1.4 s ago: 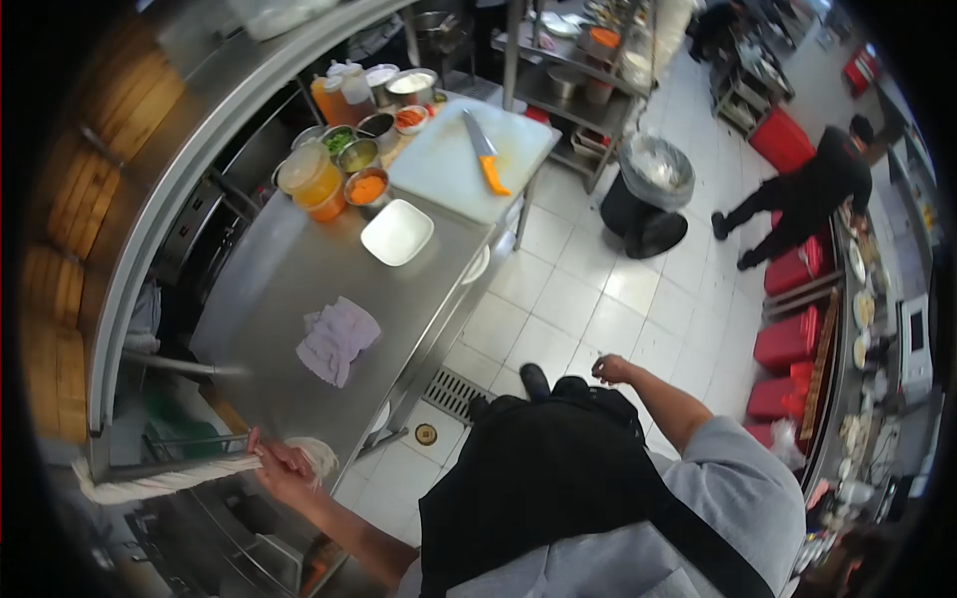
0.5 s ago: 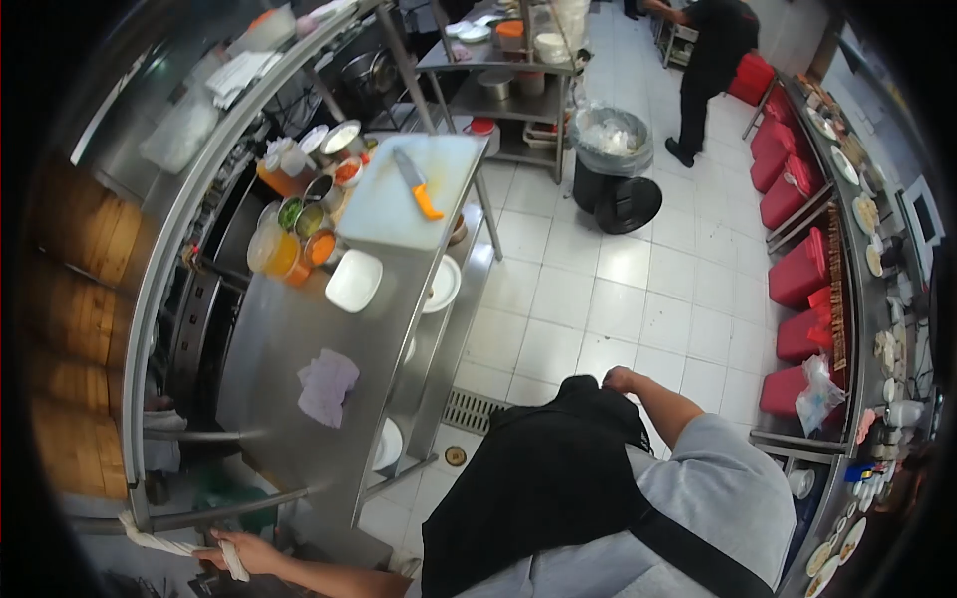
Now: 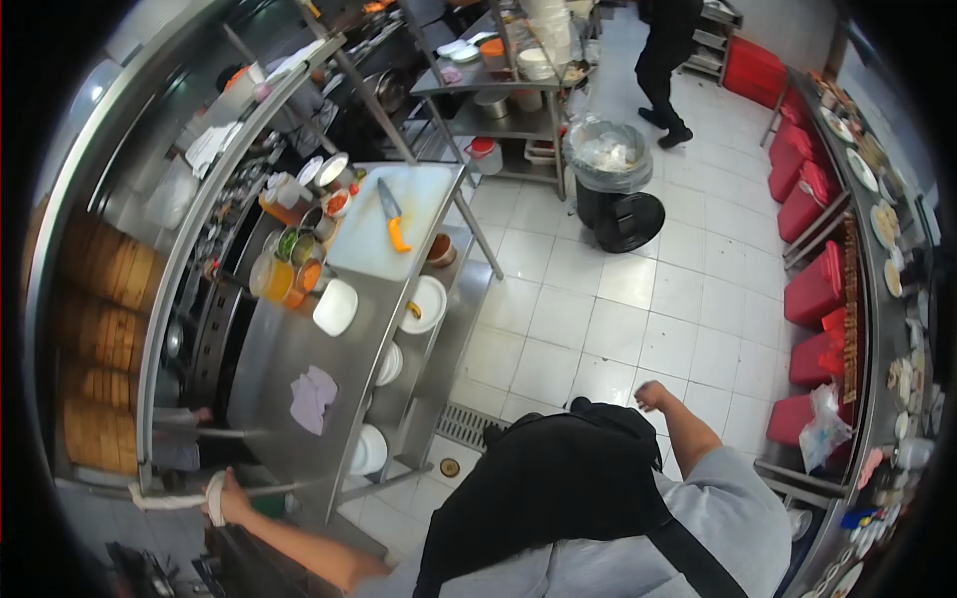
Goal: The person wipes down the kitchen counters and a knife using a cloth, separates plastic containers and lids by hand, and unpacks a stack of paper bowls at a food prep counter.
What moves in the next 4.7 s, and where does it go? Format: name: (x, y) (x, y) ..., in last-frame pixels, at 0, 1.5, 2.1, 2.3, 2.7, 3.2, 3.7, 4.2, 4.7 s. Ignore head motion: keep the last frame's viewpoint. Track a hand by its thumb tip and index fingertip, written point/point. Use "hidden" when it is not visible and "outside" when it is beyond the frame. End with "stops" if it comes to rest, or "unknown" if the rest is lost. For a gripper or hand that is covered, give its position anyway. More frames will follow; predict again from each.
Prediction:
twisted white cloth: (185, 499) (202, 481) hidden hidden hidden hidden hidden hidden hidden
left hand: (229, 467)/(202, 473) (241, 390)/(205, 400) (518, 408)/(506, 416) (537, 391)/(527, 401) (644, 209)/(637, 211) (627, 29)/(611, 15) outside (605, 39)/(609, 49) (548, 18)/(546, 33)
right hand: (633, 393)/(633, 394) (619, 410)/(619, 409) (692, 366)/(689, 366) (703, 331)/(700, 331) (763, 346)/(760, 348) (775, 257)/(772, 260) (749, 161)/(748, 166) (671, 68)/(660, 67) (563, 13)/(555, 8)

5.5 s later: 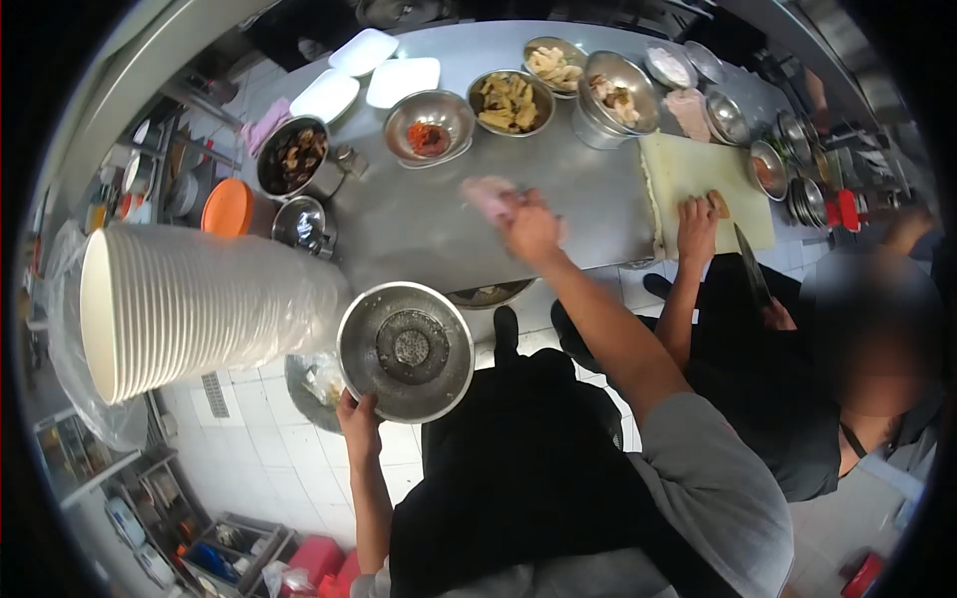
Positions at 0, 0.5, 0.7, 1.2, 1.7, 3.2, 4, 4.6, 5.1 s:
large steel mixing bowl: (405, 351) (372, 409) (355, 419) (343, 433) (429, 307) (612, 203) stops
pink wiping cloth: (490, 199) (413, 227) (424, 201) (527, 213) (435, 402) (410, 252) stops
steel bowl of red chilies: (429, 127) (429, 127) (429, 127) (429, 127) (429, 127) (429, 127) (419, 141) (389, 90) (432, 124)
steel bowl of yellow food pieces: (510, 103) (510, 103) (510, 103) (510, 103) (510, 103) (510, 103) (511, 115) (439, 148) (432, 174)
left hand: (371, 389)/(372, 374) (343, 446)/(340, 429) (327, 453)/(324, 436) (313, 464)/(312, 444) (379, 349)/(380, 331) (390, 239)/(383, 229) (391, 159)/(385, 164) (351, 110)/(354, 118) (396, 141)/(365, 135)
right hand: (513, 203)/(521, 188) (436, 235)/(424, 210) (427, 222)/(418, 198) (533, 225)/(540, 205) (439, 382)/(433, 367) (492, 157)/(504, 142) (526, 125)/(533, 129) (468, 132)/(477, 132) (483, 131)/(480, 140)

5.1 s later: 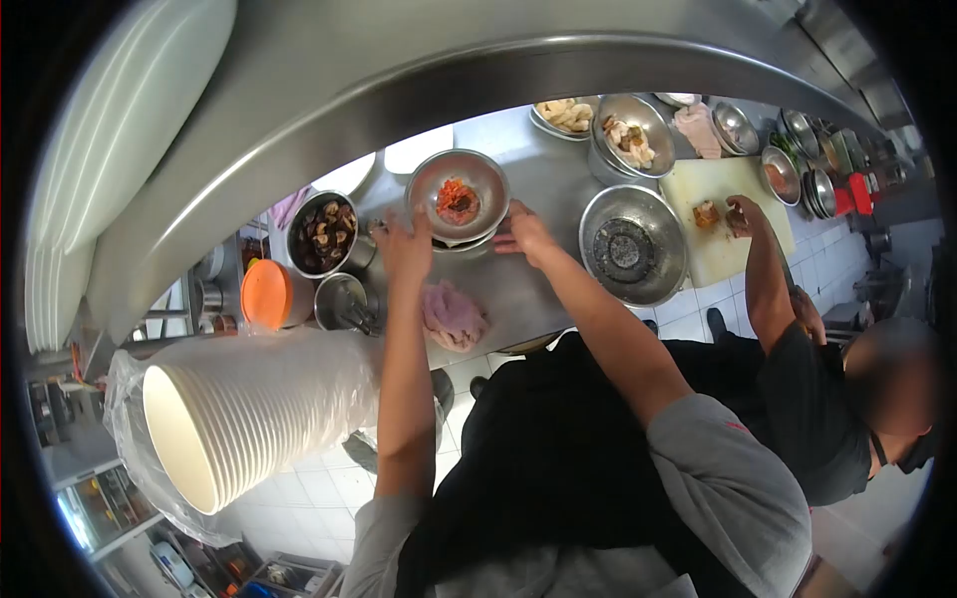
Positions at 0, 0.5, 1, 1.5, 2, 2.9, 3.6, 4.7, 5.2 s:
pink wiping cloth: (453, 315) (453, 315) (453, 315) (453, 315) (453, 315) (453, 315) (476, 283) (427, 220) (499, 282)
steel bowl of red chilies: (458, 196) (483, 196) hidden hidden hidden (507, 87) stops
steel bowl of yellow food pieces: (464, 242) (483, 229) hidden hidden hidden (498, 109) stops
steel bowl of pale meat pieces: (632, 136) (632, 136) (632, 136) (632, 136) (632, 136) (662, 128) stops
left hand: (423, 213)/(391, 208) (445, 207)/(430, 193) (462, 167)/(451, 154) (460, 155)/(448, 145) (473, 127)/(463, 117) (523, 301)/(518, 283) (473, 288)/(470, 268) (454, 375)/(458, 366) (438, 333)/(430, 320)
right hand: (507, 192)/(503, 197) (512, 162)/(498, 171) (730, 242)/(738, 241) (730, 243)/(739, 241) (562, 156)/(559, 157) (678, 136)/(691, 141) (493, 313)/(486, 280) (441, 235)/(422, 218) (508, 276)/(484, 258)

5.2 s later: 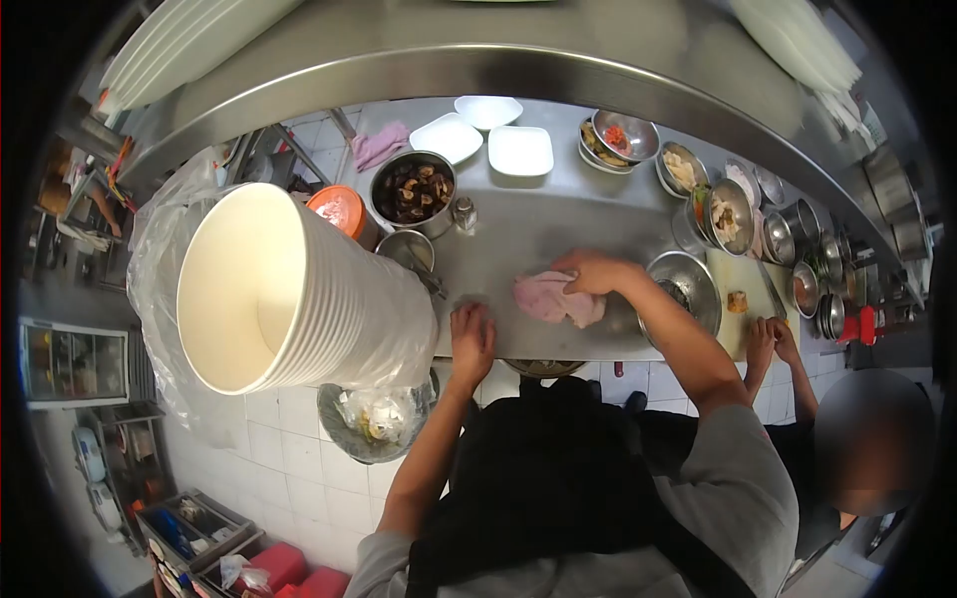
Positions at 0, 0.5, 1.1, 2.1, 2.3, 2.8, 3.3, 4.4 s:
pink wiping cloth: (558, 296) (559, 259) (519, 366) (530, 319) (534, 327) stops
short stack of paper bowls: hidden hidden (307, 338) (307, 338) (321, 329) (346, 312) (361, 445) (333, 452)
small clear plastic bag: hidden hidden (315, 346) (315, 346) (331, 331) (332, 296) (349, 435) (353, 401)
left hand: (490, 320)/(486, 306) (475, 392)/(476, 385) (398, 422)/(382, 405) (347, 406)/(334, 389) (301, 321)/(301, 297) (317, 307)/(314, 301) (329, 442)/(324, 428) (313, 460)/(309, 443)
right hand: (569, 293)/(552, 270) (559, 251)/(546, 227) (526, 366)/(512, 359) (532, 342)/(531, 308) (455, 408)/(444, 381) (426, 461)/(417, 444) (376, 395)/(373, 388) (334, 424)/(331, 416)

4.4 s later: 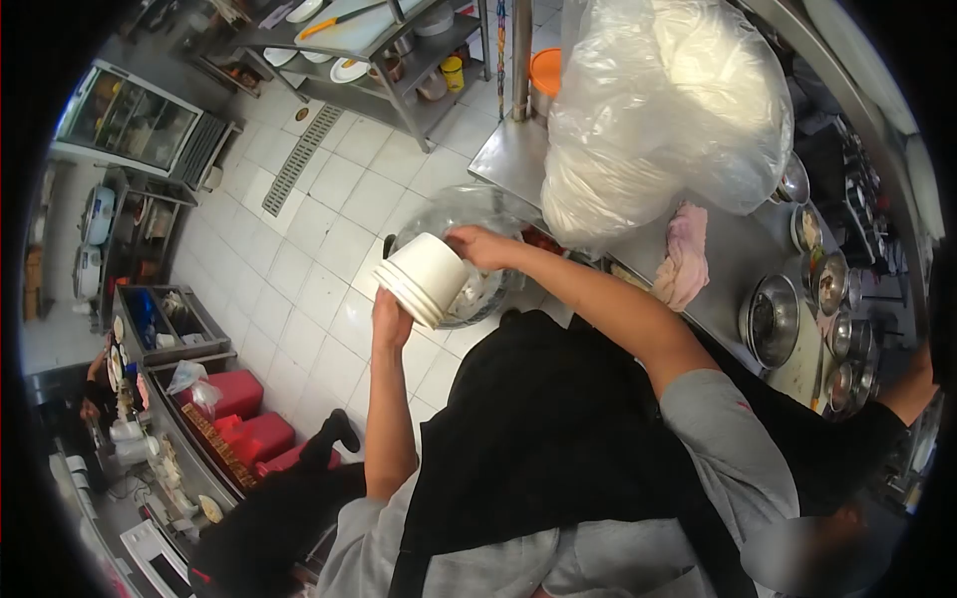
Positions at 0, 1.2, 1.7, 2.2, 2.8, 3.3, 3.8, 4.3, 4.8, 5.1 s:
pink wiping cloth: (682, 257) (682, 257) (682, 257) (682, 257) (682, 257) (682, 257) (696, 246) (735, 230) (770, 228) (748, 201)
short stack of paper bowls: (420, 278) (485, 164) hidden hidden (529, 142) stops
long clear plastic sleeve: (650, 127) (650, 127) (650, 127) (594, 173) (580, 208) (584, 205) (571, 204) stops
left hand: (396, 275)/(397, 258) (464, 173)/(462, 166) (496, 43)/(477, 18) (549, 134)/(545, 135) (549, 188)/(529, 170) (530, 210)/(519, 190) (534, 298)/(536, 291) (525, 306)/(522, 298) (475, 363)/(468, 358) (479, 364)/(473, 360)
right hand: (446, 248)/(441, 241) (555, 283)/(551, 274) (779, 177)/(813, 137) (640, 222)/(638, 212) (630, 242)/(671, 205) (610, 227)/(637, 203) (682, 266)/(704, 247) (751, 232)/(763, 218) (751, 215)/(756, 213) (730, 208)/(730, 193)

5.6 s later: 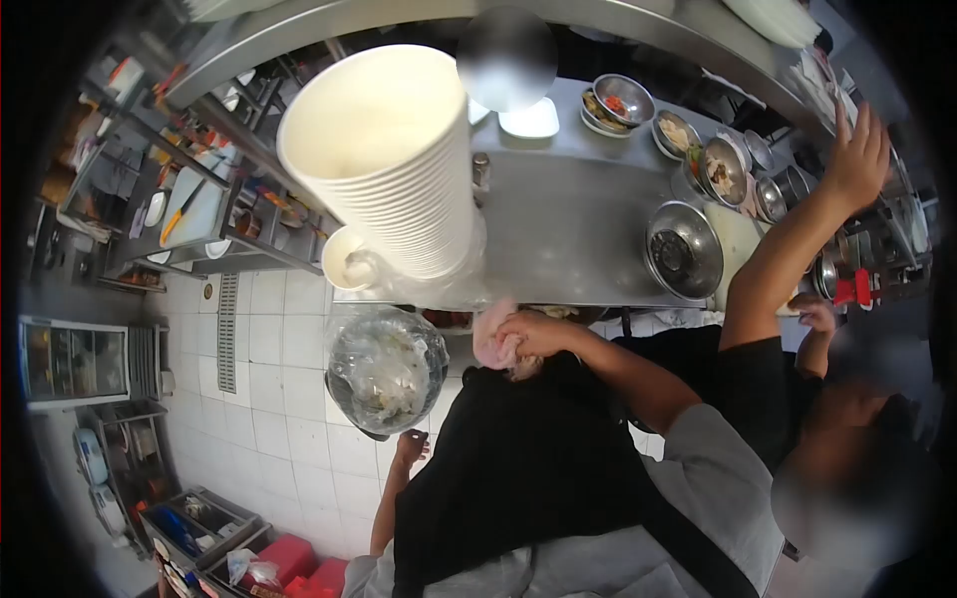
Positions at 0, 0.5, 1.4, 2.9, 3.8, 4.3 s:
pink wiping cloth: (498, 336) (545, 247) stops
left hand: (426, 428)/(423, 429) (412, 440)/(406, 438) (206, 309)/(218, 290) unknown
right hand: (522, 341)/(504, 333) (562, 260)/(546, 232) (579, 272)/(588, 250) (580, 271)/(587, 256) unknown

